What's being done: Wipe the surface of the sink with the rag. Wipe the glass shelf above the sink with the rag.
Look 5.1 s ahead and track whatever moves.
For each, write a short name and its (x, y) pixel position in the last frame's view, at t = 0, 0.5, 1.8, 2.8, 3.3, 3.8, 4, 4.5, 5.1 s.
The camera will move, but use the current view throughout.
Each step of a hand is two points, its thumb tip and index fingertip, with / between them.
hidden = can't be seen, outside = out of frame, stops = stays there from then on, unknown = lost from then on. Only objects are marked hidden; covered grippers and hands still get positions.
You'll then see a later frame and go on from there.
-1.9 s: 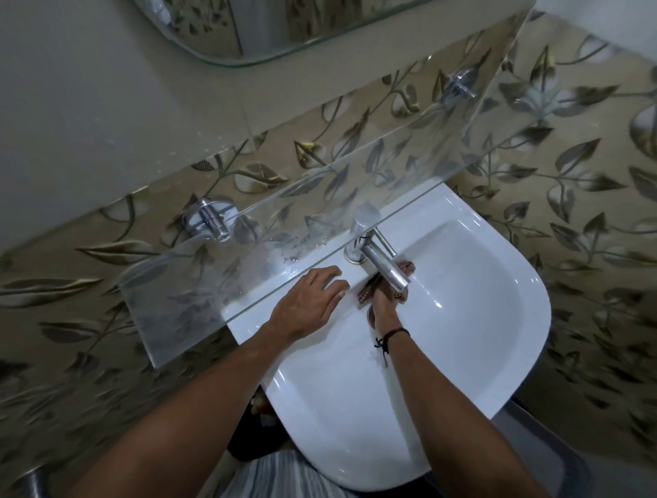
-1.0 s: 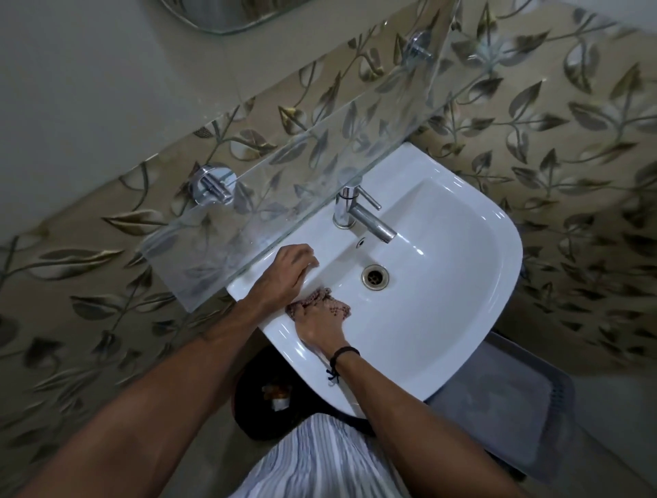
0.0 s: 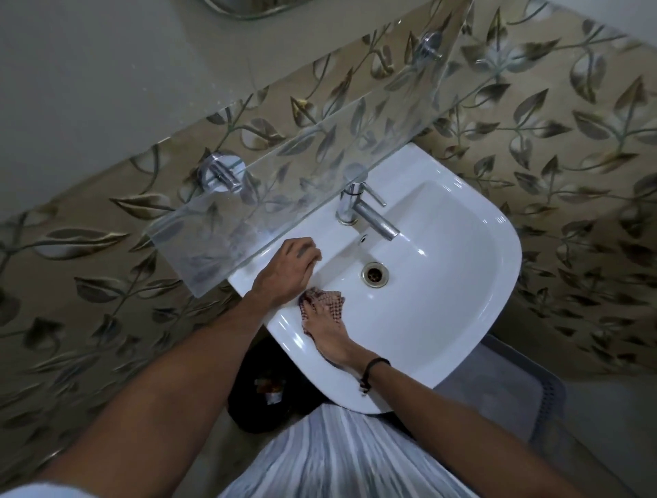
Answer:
red and white checkered rag: (322, 306) (364, 330) (413, 306) (480, 120) (408, 112) (431, 96) (432, 94) (444, 79) (464, 63)
left hand: (313, 261)/(317, 258) (312, 259)/(315, 257) (345, 259)/(351, 252) (454, 91)/(445, 86) (386, 89)/(382, 83) (406, 104)/(389, 75) (409, 112)/(391, 85) (410, 113)/(393, 78) (410, 113)/(390, 84)
right hand: (307, 322)/(305, 300) (349, 359)/(344, 340) (454, 264)/(407, 286) (492, 78)/(497, 81) (423, 76)/(424, 61) (417, 84)/(415, 55) (421, 81)/(421, 67) (429, 69)/(434, 67) (454, 48)/(460, 44)

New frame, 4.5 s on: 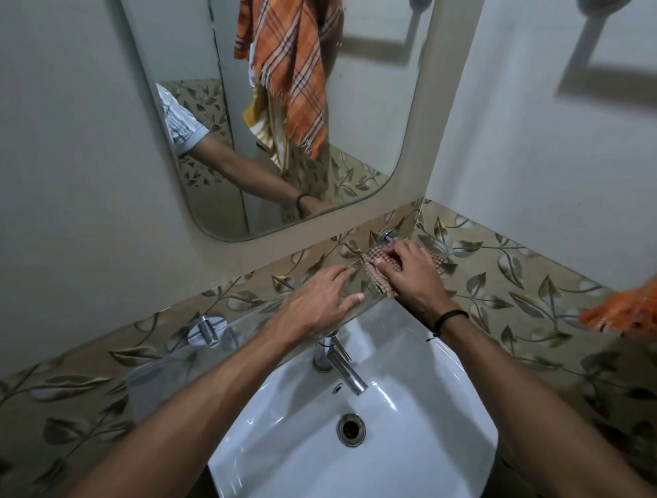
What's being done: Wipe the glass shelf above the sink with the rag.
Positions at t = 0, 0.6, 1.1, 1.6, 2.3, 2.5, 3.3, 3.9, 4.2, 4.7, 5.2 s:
red and white checkered rag: (394, 265) (413, 252) (406, 253) (410, 246) (411, 249) (407, 246) (412, 244) (397, 257) (401, 265) (413, 261) (385, 281)
left hand: (363, 292)/(353, 263) (363, 292)/(352, 266) (363, 291)/(352, 265) (363, 291)/(352, 266) (363, 291)/(353, 264) (363, 291)/(352, 265) (363, 293)/(353, 268) (361, 293)/(352, 267) (363, 293)/(353, 268) (352, 285)/(352, 269) (353, 283)/(352, 265)
right hand: (382, 258)/(387, 255) (403, 243)/(410, 239) (392, 249)/(396, 241) (403, 241)/(408, 228) (409, 243)/(408, 231) (403, 245)/(411, 232) (412, 241)/(415, 230) (398, 257)/(410, 243) (401, 270)/(438, 267) (405, 266)/(419, 267) (379, 282)/(390, 281)

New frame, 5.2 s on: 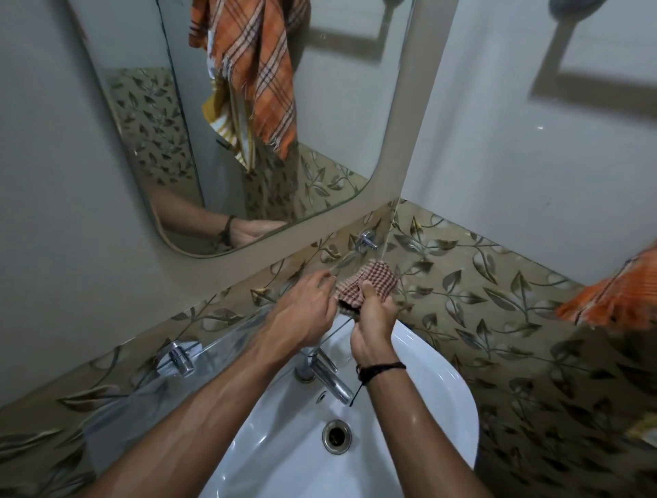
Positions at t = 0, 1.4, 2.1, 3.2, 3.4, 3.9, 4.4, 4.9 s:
red and white checkered rag: (368, 284) (396, 264) (376, 278) (377, 279) (383, 289) (408, 258) (381, 275) (379, 285)
right hand: (362, 287)/(372, 284) (419, 255)/(389, 249) (393, 274)/(366, 266) (396, 273)/(367, 266) (405, 281)/(377, 274) (429, 254)/(400, 244) (401, 268)/(373, 258) (386, 274)/(372, 271)

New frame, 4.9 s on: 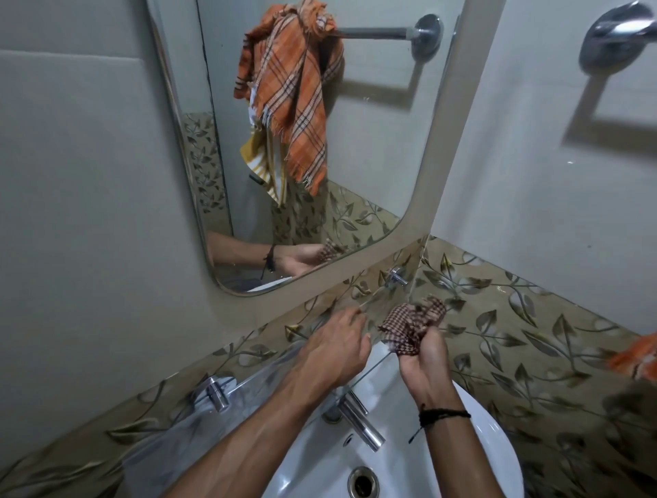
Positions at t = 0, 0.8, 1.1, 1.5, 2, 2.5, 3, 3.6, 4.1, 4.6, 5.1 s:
red and white checkered rag: (411, 323) (436, 293) (409, 316) (447, 285) (412, 311) (430, 286) (405, 290) (382, 305) (351, 326) (348, 338) (308, 379)
left hand: (370, 330)/(365, 307) (370, 329)/(366, 307) (370, 328)/(367, 305) (370, 328)/(366, 307) (370, 328)/(366, 305) (369, 330)/(365, 308) (370, 330)/(365, 308) (323, 354)/(324, 346) (312, 377)/(313, 347) (289, 413)/(293, 366) (236, 441)/(235, 400)
right hand: (418, 312)/(403, 308) (422, 293)/(438, 300) (401, 317)/(407, 318) (440, 283)/(451, 289) (405, 312)/(409, 313) (428, 290)/(460, 286) (399, 286)/(410, 267) (371, 302)/(382, 279) (346, 328)/(346, 307) (343, 336)/(338, 307) (293, 390)/(289, 356)

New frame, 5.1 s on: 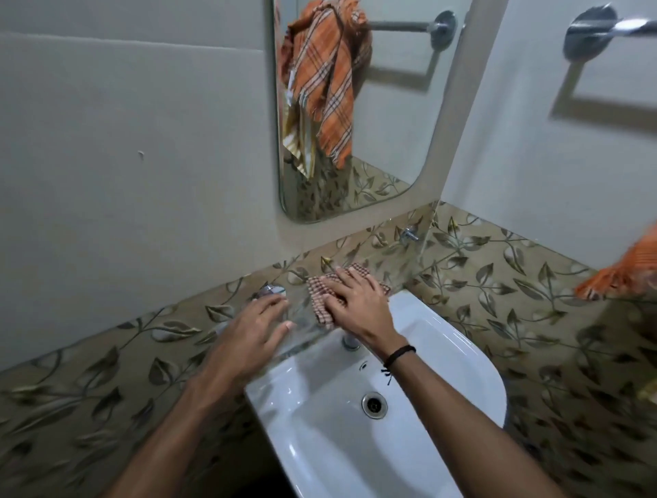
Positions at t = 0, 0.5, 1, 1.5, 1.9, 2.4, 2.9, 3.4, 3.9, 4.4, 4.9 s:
red and white checkered rag: (339, 293) (338, 289) (357, 280) (354, 298) (366, 288) (387, 271) (362, 289) (358, 298) (396, 275) (302, 318) (302, 320)
left hand: (291, 321)/(287, 301) (270, 325)/(268, 309) (264, 323)/(263, 299) (267, 324)/(265, 300) (265, 327)/(267, 307) (263, 329)/(268, 309) (263, 328)/(267, 305) (263, 327)/(265, 307) (256, 321)/(264, 302) (249, 330)/(252, 305) (245, 338)/(244, 314)
right hand: (328, 297)/(324, 278) (330, 290)/(329, 272) (352, 281)/(350, 270) (374, 290)/(364, 277) (371, 279)/(366, 280) (405, 264)/(396, 256) (367, 278)/(359, 277) (352, 291)/(357, 292) (389, 267)/(393, 274) (335, 304)/(311, 297) (324, 298)/(301, 300)

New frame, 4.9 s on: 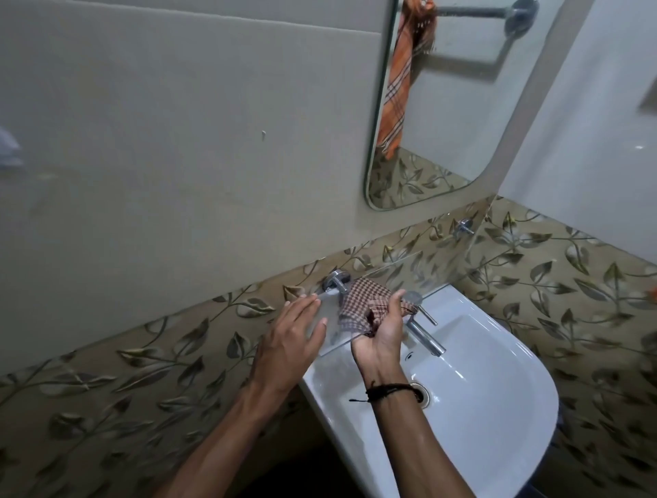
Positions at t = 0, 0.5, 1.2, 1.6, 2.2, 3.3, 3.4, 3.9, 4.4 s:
red and white checkered rag: (371, 306) (443, 287) (327, 308) (332, 304) (387, 342) (332, 333) (317, 328) (389, 315) (394, 295)
left hand: (324, 319)/(317, 296) (317, 326)/(310, 300) (280, 341)/(284, 312) (268, 337)/(277, 314) (266, 331)/(278, 307) (257, 329)/(271, 304) (264, 327)/(274, 305) (298, 334)/(309, 312) (292, 340)/(311, 310)
right hand: (397, 285)/(367, 286) (424, 282)/(418, 292) (308, 318)/(306, 314) (324, 319)/(314, 306) (407, 349)/(395, 343) (366, 327)/(332, 317) (356, 319)/(320, 311) (388, 303)/(381, 303) (379, 303)/(406, 287)

